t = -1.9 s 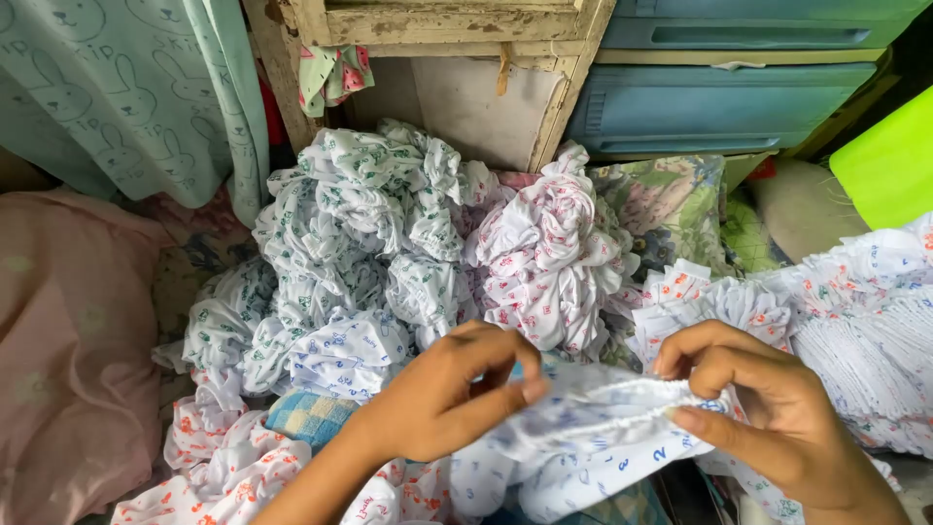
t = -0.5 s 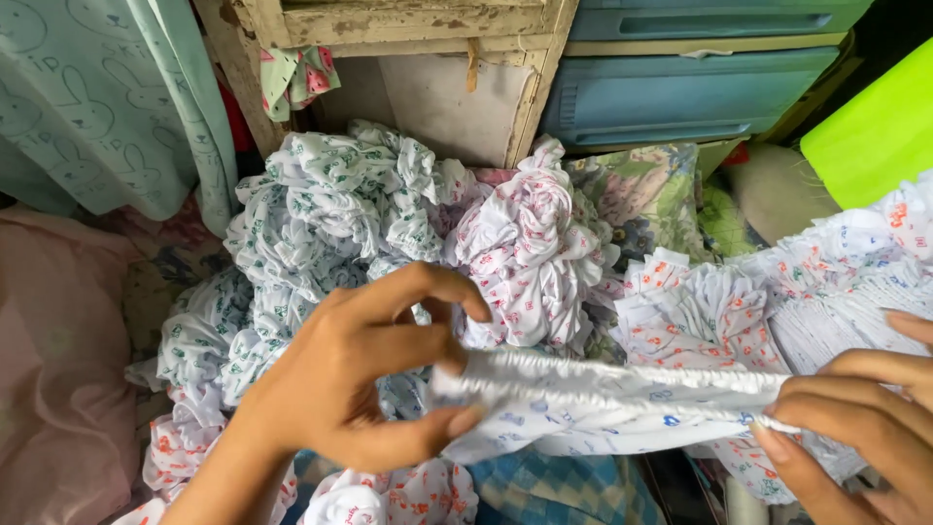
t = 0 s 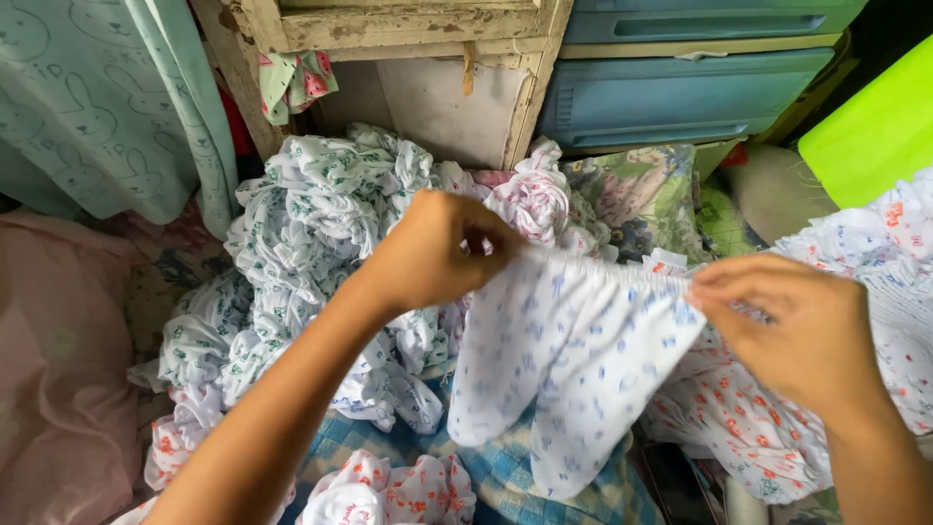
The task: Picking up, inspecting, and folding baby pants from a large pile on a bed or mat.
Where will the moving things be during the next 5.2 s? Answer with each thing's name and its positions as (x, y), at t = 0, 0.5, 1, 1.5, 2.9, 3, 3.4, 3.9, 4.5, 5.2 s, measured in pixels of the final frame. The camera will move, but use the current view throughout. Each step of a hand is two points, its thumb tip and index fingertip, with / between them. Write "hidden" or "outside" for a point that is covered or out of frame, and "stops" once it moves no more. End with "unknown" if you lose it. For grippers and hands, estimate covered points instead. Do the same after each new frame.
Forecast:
white baby pants with blue print: (569, 350) (544, 303) (491, 367) (481, 353) (481, 353) (481, 353) (481, 353) (481, 353) (481, 353) hidden
white baby pants with blue print: (372, 379) (372, 379) (372, 379) (287, 357) (475, 463) (472, 493) (564, 453) (602, 453) (566, 306) (539, 374)
left hand: (499, 254)/(525, 249) (484, 415)/(503, 408) (311, 354)/(269, 332) (373, 377)/(369, 376) (339, 377)/(321, 371) (343, 373)/(317, 375) (454, 420)/(416, 420) (485, 394)/(507, 393) (501, 381)/(511, 376) (449, 443)/(480, 421)
right hand: (696, 301)/(697, 295) (627, 426)/(615, 417) (616, 465)/(625, 491) (544, 454)/(550, 453) (740, 440)/(736, 430) (681, 434)/(715, 426) (736, 448)/(736, 429) (765, 455)/(762, 380) (667, 394)/(660, 388) (603, 486)/(588, 472)

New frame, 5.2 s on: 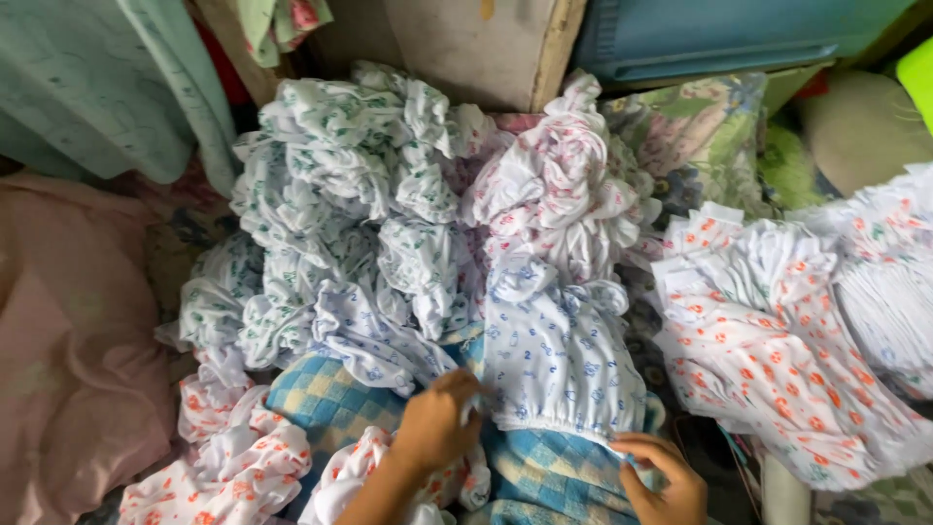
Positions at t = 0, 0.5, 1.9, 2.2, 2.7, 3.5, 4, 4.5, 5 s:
white baby pants with blue print: (558, 357) (541, 446) (541, 446) (541, 446) (541, 446) hidden hidden hidden hidden
white baby pants with blue print: (376, 343) (358, 356) outside (609, 321) (540, 348) (469, 424) stops
white baby pants with orange print: (435, 472) (435, 472) (435, 472) (435, 472) (435, 471) (434, 470) (571, 499) outside outside
left hand: (464, 411)/(496, 390) (338, 322)/(329, 348) (400, 403)/(399, 393) (536, 182)/(546, 176) (495, 408)/(512, 401) (428, 442)/(426, 405) (399, 491)/(418, 460) (341, 473)/(362, 481) (355, 503)/(423, 434)
right hand: (627, 460)/(611, 446) (650, 483)/(642, 491) (820, 452)/(813, 384) (775, 194)/(776, 196) (641, 439)/(623, 426) (478, 498)/(489, 498) (843, 501)/(797, 444) outside/(479, 442) (475, 467)/(464, 456)

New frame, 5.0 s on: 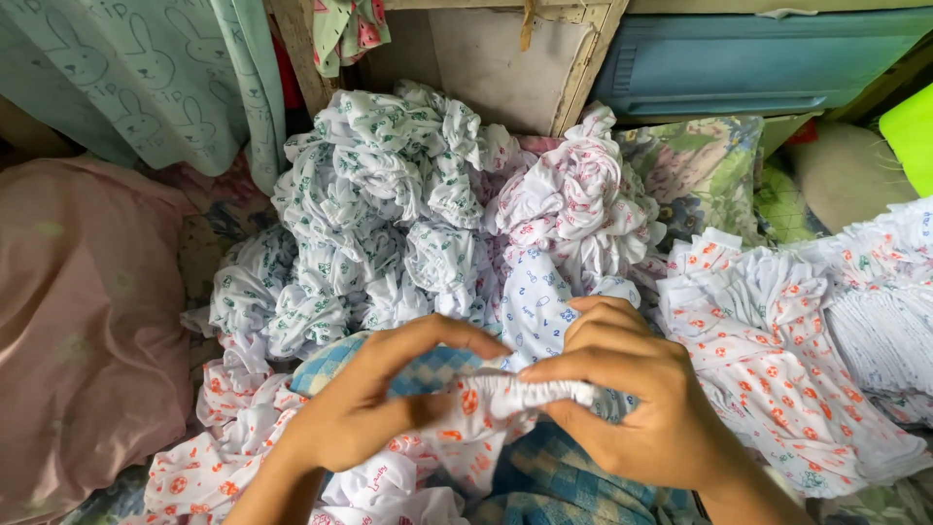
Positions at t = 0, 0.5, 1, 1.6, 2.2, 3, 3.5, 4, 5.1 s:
white baby pants with orange print: hidden (575, 398) (648, 401) (649, 291) (597, 312) (582, 305) stops
white baby pants with orange print: hidden hidden hidden (403, 439) (403, 439) (424, 403) (484, 431) (471, 399) (554, 409)
left hand: (447, 401)/(497, 357) (524, 423)/(523, 397) (422, 427)/(402, 418) (565, 151)/(560, 165) (518, 404)/(524, 401) (418, 417)/(412, 417) (440, 386)/(436, 367) (416, 377)/(432, 374) (525, 424)/(500, 410)
right hand: (535, 392)/(528, 380) (651, 441)/(661, 428) (801, 429)/(805, 397) (809, 202)/(809, 188) (652, 419)/(643, 414) (437, 492)/(449, 409) (524, 369)/(529, 329) (514, 410)/(516, 395) (627, 372)/(592, 383)

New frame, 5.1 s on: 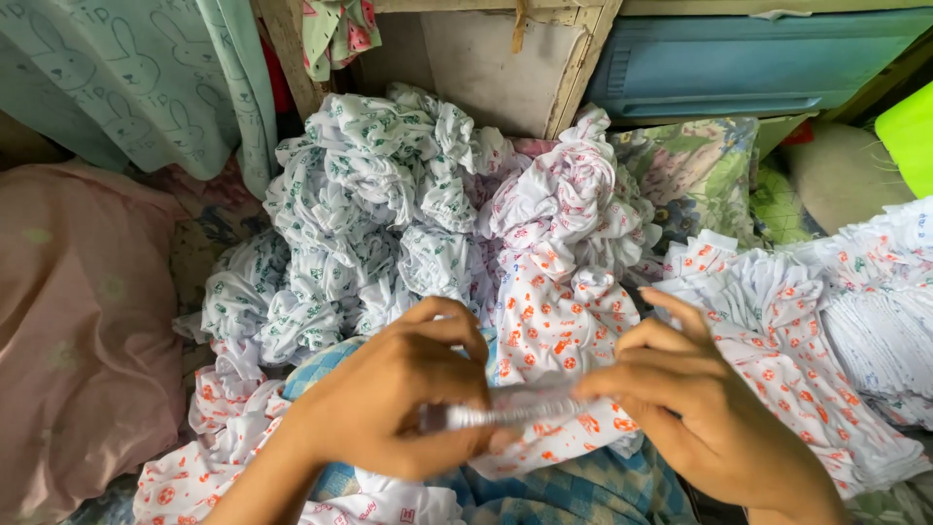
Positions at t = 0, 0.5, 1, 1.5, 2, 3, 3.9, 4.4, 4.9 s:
white baby pants with orange print: (539, 426) (546, 460) (667, 410) (686, 196) (577, 327) (557, 335) stops
white baby pants with orange print: hidden hidden hidden hidden (194, 477) (194, 477) (236, 482) (246, 418) (273, 393)
white baby pants with orange print: (272, 442) (272, 442) (272, 442) (272, 442) (272, 442) (286, 441) (318, 408) stops
left hand: (509, 442)/(485, 426) (448, 433)/(428, 432) (478, 395)/(461, 369) (604, 119)/(645, 83) (511, 413)/(515, 411) (284, 443)/(275, 456) (214, 430)/(208, 449) (249, 430)/(261, 391) (243, 391)/(237, 387)
right hand: (616, 385)/(581, 395) (729, 524)/outside unknown

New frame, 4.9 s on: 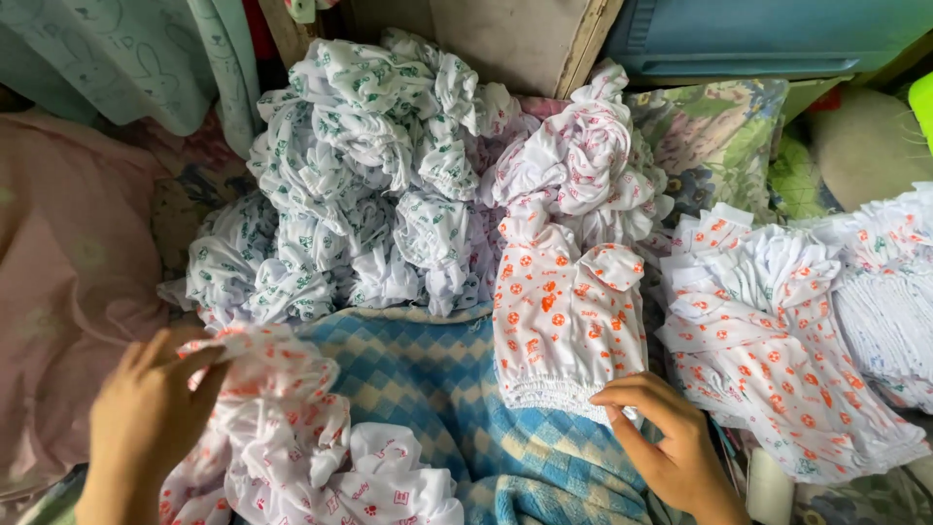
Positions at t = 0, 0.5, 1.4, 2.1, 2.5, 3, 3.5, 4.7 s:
white baby pants with orange print: (259, 367) (445, 409) outside hidden hidden hidden (714, 209) (594, 300)
left hand: (227, 366)/(221, 360) (408, 413)/(409, 436) (445, 454)/(529, 438) (341, 473)/(330, 455) (445, 429)/(395, 430) (477, 465)/(462, 455) (594, 68)/(627, 34) (512, 375)/(519, 371)
right hand: (610, 409)/(594, 405) (518, 419)/(519, 330) (639, 470)/(660, 463) (854, 494)/(858, 477) (727, 480)/(756, 471) (770, 464)/(781, 443) (871, 94)/(915, 36) (672, 387)/(667, 385)

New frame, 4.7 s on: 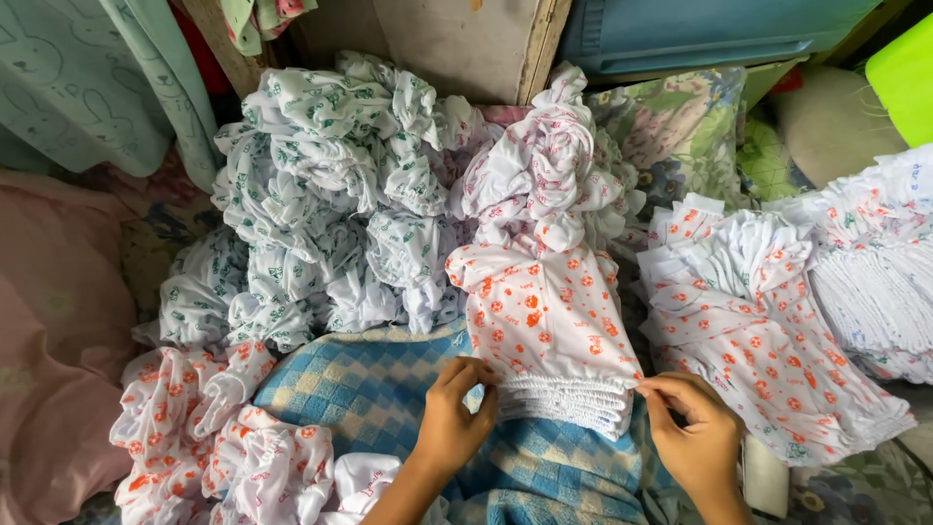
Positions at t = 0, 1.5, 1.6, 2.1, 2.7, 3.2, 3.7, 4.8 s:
white baby pants with orange print: (547, 314) (526, 325) stops
white baby pants with green print: (408, 255) (406, 247) (407, 248) (405, 476) (498, 502) (498, 508) (554, 504) (555, 227)
left hand: (490, 388)/(497, 383) (426, 268)/(410, 274) (419, 266)/(418, 275) (516, 382)/(498, 385) (352, 427)/(305, 433) outside/(336, 506) (369, 513)/(366, 479) (500, 275)/(505, 267)
right hand: (650, 386)/(644, 385) (552, 398)/(550, 388) (552, 398)/(550, 389) (525, 414)/(508, 325) (782, 422)/(769, 419) (725, 382)/(730, 348) (756, 421)/(778, 371) (728, 261)/(736, 239)

